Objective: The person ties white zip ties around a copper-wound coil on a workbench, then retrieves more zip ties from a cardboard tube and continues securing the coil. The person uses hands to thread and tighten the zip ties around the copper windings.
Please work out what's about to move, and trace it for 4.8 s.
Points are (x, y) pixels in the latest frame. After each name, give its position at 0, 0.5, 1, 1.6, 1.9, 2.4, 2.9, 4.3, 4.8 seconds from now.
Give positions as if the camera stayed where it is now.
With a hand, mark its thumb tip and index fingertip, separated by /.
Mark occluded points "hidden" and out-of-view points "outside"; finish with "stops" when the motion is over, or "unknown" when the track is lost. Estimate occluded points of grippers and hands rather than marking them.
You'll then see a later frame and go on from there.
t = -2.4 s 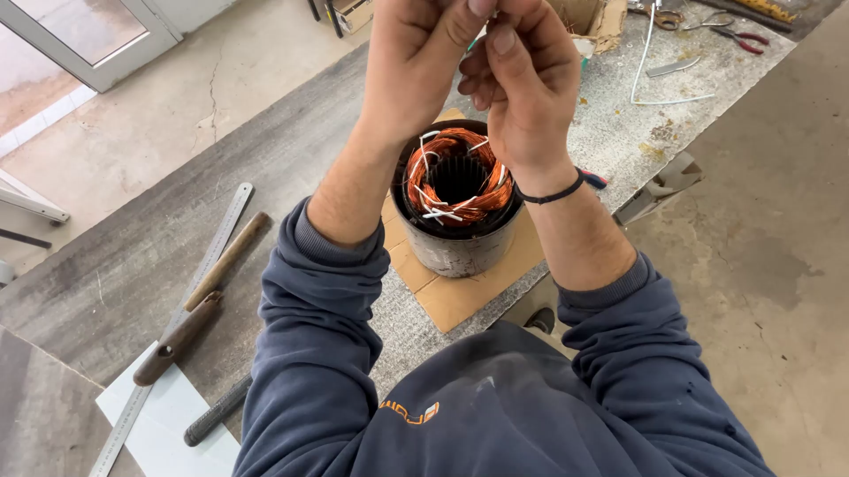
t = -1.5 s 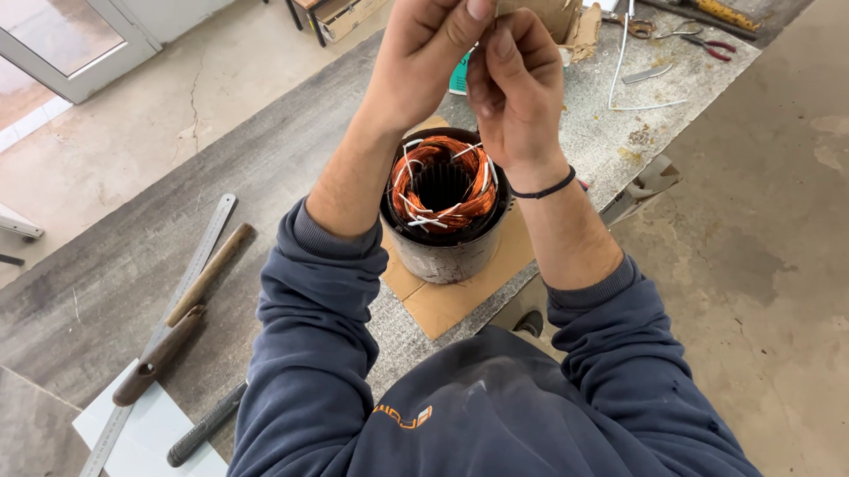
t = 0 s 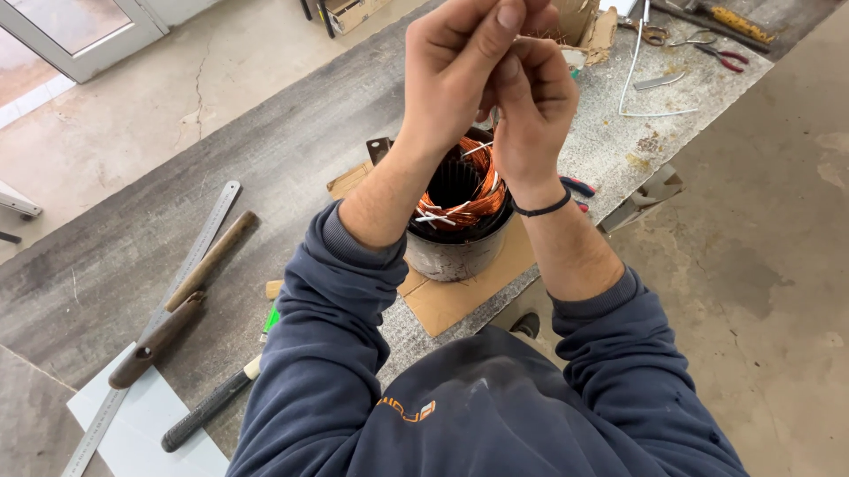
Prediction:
thin white sleeve tie: hidden (508, 12) (526, 17) (550, 31) (517, 31) (518, 41) hidden (777, 183) (732, 236)
left hand: (504, 17)/outside (506, 39)/(527, 32) (521, 47)/(543, 39) (530, 66)/(549, 54) (511, 57)/(534, 48) (515, 65)/(523, 59) (559, 91)/(573, 75) (601, 165)/(597, 162) (581, 197)/(573, 188)
right hand: (515, 62)/(502, 58) (514, 64)/(510, 70) (520, 69)/(516, 69) (520, 75)/(518, 63) (522, 75)/(517, 74) (527, 74)/(520, 62) (552, 67)/(547, 52) (616, 165)/(624, 160) (606, 209)/(613, 203)

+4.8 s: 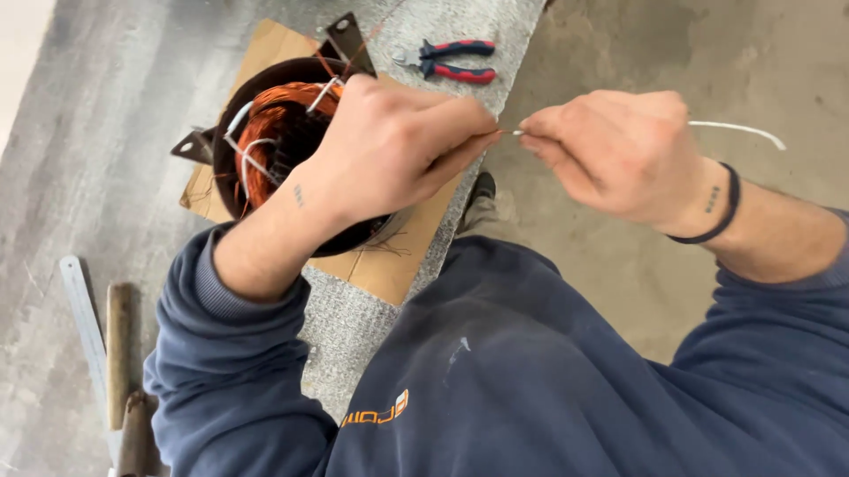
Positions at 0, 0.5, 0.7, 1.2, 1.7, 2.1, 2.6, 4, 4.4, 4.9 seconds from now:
thin white sleeve tie: (703, 125) (661, 128) (678, 129) (661, 140) (671, 145) (667, 137) (681, 128) (650, 142) (652, 140) (684, 150)
copper lead wires: hidden hidden (487, 128) (480, 135) (477, 121) (474, 120) (482, 127) hidden (475, 147) (484, 153)
left hand: (491, 143)/(476, 134) (479, 149)/(464, 144) (469, 139)/(481, 118) (452, 147)/(465, 132) (453, 127)/(458, 117) (453, 130)/(451, 122) (470, 145)/(468, 131) (464, 141)/(452, 135) (459, 146)/(452, 139) (445, 163)/(453, 151)
right hand: (527, 133)/(533, 128) (494, 139)/(506, 131) (511, 131)/(522, 124) (496, 143)/(509, 136) (501, 135)/(517, 122) (503, 134)/(516, 124) (505, 128)/(515, 122) (483, 149)/(492, 142) (493, 160)/(493, 149) (513, 170)/(522, 153)

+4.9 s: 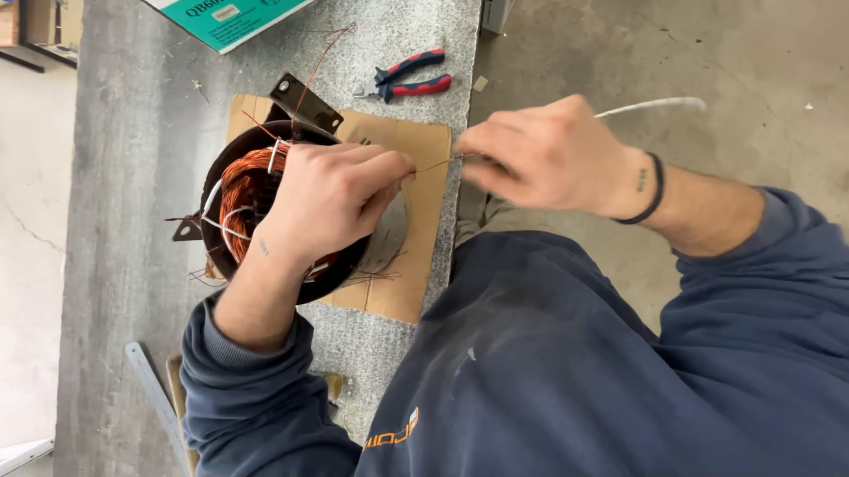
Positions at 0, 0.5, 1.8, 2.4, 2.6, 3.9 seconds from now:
thin white sleeve tie: (624, 109) (609, 122) (480, 239) (471, 252) hidden hidden
copper lead wires: (432, 166) (421, 179) (418, 218) (420, 232) (421, 239) hidden
left hand: (398, 185)/(402, 172) (385, 192)/(396, 181) (458, 222)/(457, 231) (456, 240)/(457, 245) (461, 243)/(462, 252) (558, 285)/(559, 288)
right hand: (465, 173)/(467, 156) (474, 181)/(484, 177) (484, 244)/(489, 239) (471, 252)/(478, 248) (471, 256)/(480, 250) (619, 164)/(624, 160)

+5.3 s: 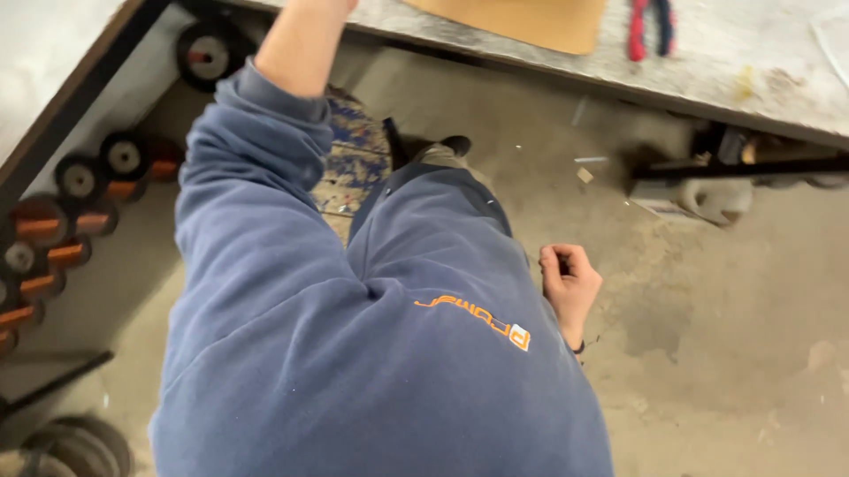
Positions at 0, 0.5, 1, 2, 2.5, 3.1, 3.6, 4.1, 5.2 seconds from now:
thin white sleeve tie: hidden hidden hidden hidden (796, 32) outside outside hidden hidden
copper lead wires: hidden hidden hidden outside (490, 55) hidden hidden hidden hidden
right hand: (548, 246)/(551, 249) (561, 253)/(562, 257) (558, 236)/(561, 238) (610, 105)/(617, 105) (713, 6)/(708, 1) (672, 252)/(680, 243) outside outside outside

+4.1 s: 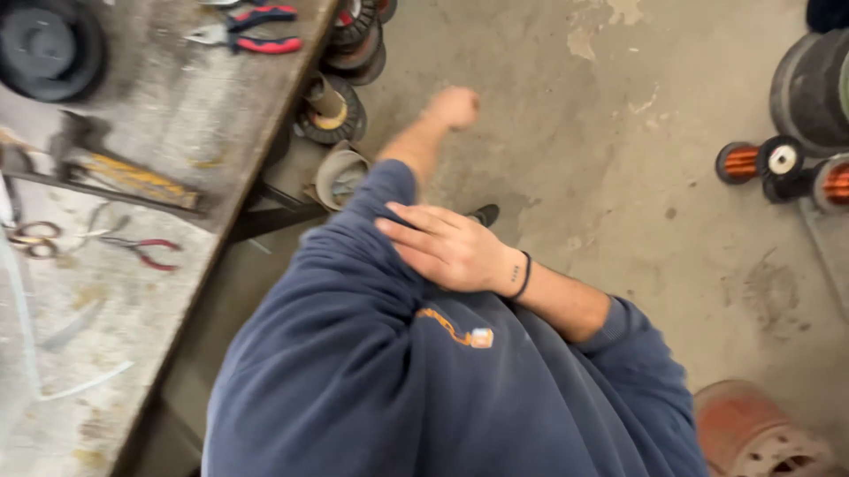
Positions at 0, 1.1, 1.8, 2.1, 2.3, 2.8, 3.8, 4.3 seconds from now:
cardboard tube of white ties: (322, 97) (322, 97) (322, 97) (322, 97) (322, 97) (322, 97) (322, 97) (337, 116)
left hand: (472, 115)/(475, 111) outside outside/(564, 7) (592, 49)/(585, 57) (596, 108)/(590, 112) (592, 162)/(588, 161) (568, 259)/(565, 259) (546, 254)/(547, 255)
right hand: (408, 248)/(397, 231) outside outside outside outside (616, 75)/(601, 92) (365, 103)/(357, 98) (348, 117)/(348, 109)

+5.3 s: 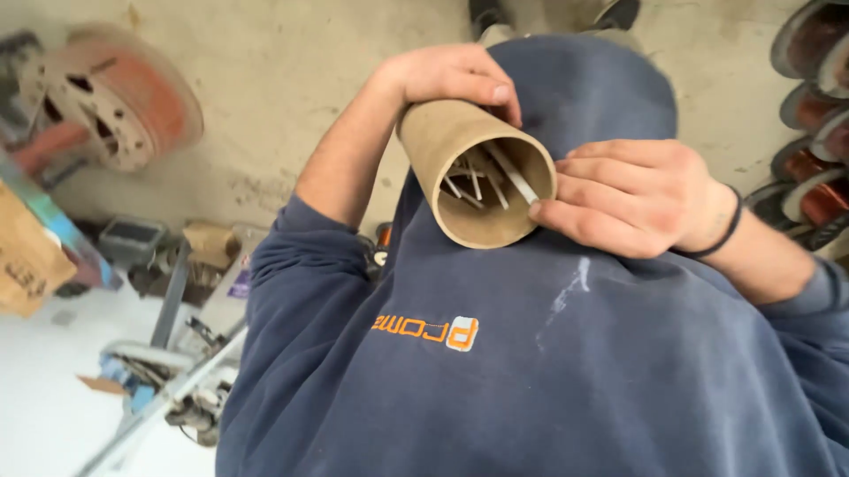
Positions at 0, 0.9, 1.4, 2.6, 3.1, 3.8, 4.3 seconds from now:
cardboard tube of white ties: (471, 166) (559, 209) (547, 231) (537, 205) (555, 202) (543, 221) (546, 221)
short white sleeve tie: hidden hidden hidden (588, 209) (688, 223) (688, 114) (647, 156)
left hand: (510, 95)/(514, 114) (610, 118)/(609, 105) (539, 198)/(576, 182) (534, 153)/(546, 158) (558, 154)/(569, 152) (530, 188)/(593, 111) (544, 185)/(606, 132)
right hand: (559, 198)/(542, 196) (659, 240)/(643, 249) (642, 235)/(623, 240) (688, 275)/(661, 231) (831, 209)/(837, 198) (783, 132)/(786, 120) (676, 166)/(695, 152)

